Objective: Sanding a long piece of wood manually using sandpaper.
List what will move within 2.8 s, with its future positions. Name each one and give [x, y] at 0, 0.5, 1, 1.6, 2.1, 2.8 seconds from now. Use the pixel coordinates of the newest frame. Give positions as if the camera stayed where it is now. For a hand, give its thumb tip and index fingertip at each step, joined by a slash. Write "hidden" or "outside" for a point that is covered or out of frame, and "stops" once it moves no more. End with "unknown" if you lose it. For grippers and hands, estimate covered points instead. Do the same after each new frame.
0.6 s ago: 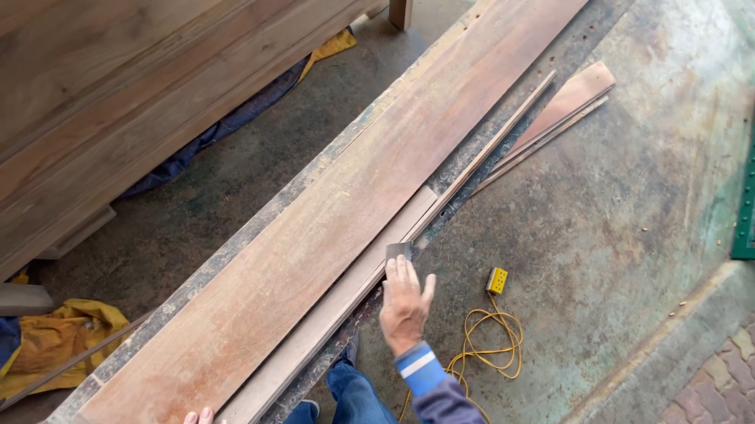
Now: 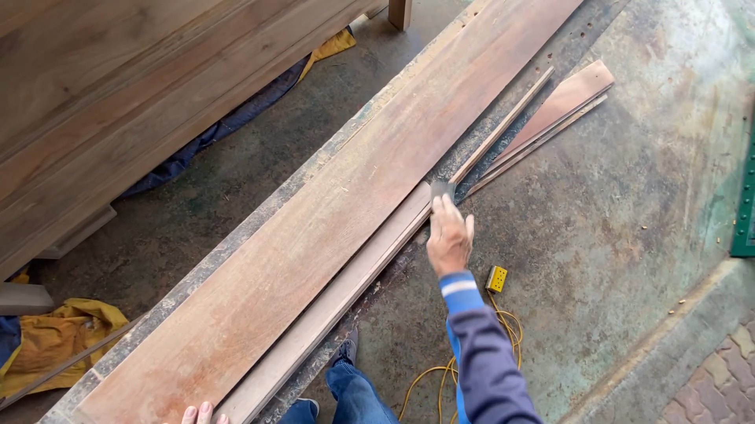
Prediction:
dark gray sandpaper piece: [442, 191] [422, 206] [379, 242] [325, 313] [297, 342] [372, 276]
right hand: [437, 212]/[437, 198] [413, 233]/[415, 213] [354, 278]/[372, 246] [320, 366]/[323, 325] [298, 394]/[298, 347] [345, 313]/[361, 284]

